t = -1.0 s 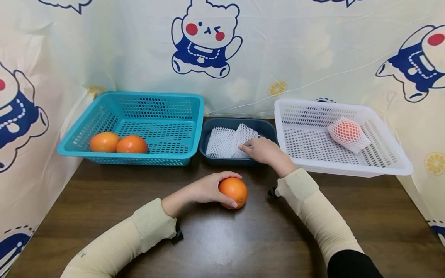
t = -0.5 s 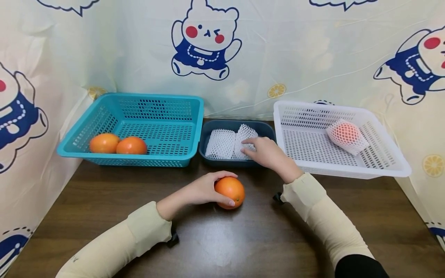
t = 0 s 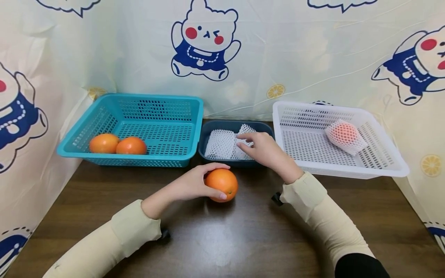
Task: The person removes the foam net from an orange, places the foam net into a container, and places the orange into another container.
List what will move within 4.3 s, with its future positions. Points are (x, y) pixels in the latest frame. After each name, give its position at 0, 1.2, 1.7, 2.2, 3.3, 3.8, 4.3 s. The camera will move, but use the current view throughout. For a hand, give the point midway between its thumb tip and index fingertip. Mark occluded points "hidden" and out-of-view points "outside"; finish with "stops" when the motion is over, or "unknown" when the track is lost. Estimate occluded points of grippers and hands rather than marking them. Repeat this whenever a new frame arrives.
large orange: (221, 185) (187, 157) (175, 140) (167, 135) (164, 148) stops
left hand: (221, 180) (184, 150) (172, 132) (165, 128) (163, 146) (157, 145) (157, 139)
right hand: (230, 141) (191, 141) (190, 140) (190, 140) (190, 140) (190, 140) (191, 145)

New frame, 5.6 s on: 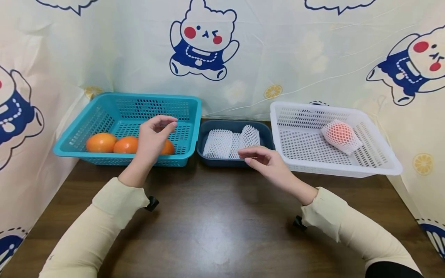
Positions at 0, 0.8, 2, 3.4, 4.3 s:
small orange: (340, 133) (340, 133) (340, 133) (332, 142) (327, 145)
white foam net: (342, 137) (342, 137) (342, 137) (333, 143) (328, 145)
left hand: (170, 120) (218, 127) (273, 141) stops
right hand: (235, 157) (291, 134) (343, 126) (329, 140) (321, 143)

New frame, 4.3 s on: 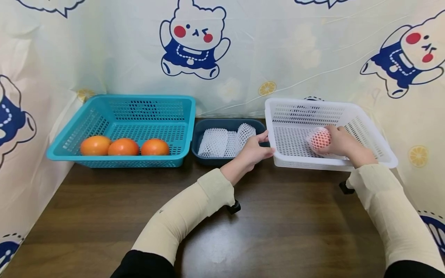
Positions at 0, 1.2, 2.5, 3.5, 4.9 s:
small orange: (321, 141) (310, 131) (253, 168) (226, 180) (220, 189)
white foam net: (321, 141) (311, 131) (255, 170) (228, 183) (222, 185)
left hand: (266, 140) (263, 144) (223, 174) (219, 175) (214, 174)
right hand: (316, 139) (302, 132) (244, 168) (221, 174) (218, 186)

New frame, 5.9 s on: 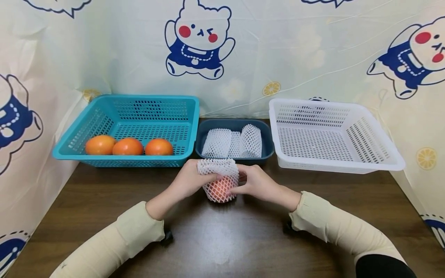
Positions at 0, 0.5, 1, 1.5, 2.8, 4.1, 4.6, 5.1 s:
small orange: (221, 188) (222, 189) (222, 188) (223, 188) (221, 183) (167, 129) (144, 123) (129, 122)
white foam net: (219, 179) (224, 172) (229, 142) (222, 131) (218, 137) stops
left hand: (213, 174) (218, 180) (224, 188) (225, 190) (222, 182) (167, 120) (142, 113) (124, 113)
right hand: (219, 182) (224, 175) (227, 150) (225, 125) (216, 139) (187, 138) stops

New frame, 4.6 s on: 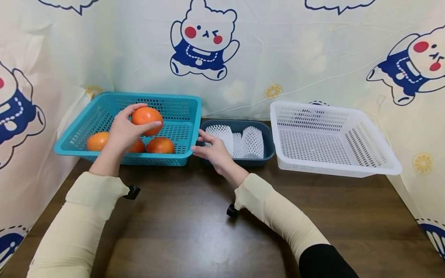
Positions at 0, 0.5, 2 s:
small orange: (147, 121) (132, 119) hidden
left hand: (145, 111) (127, 111) unknown

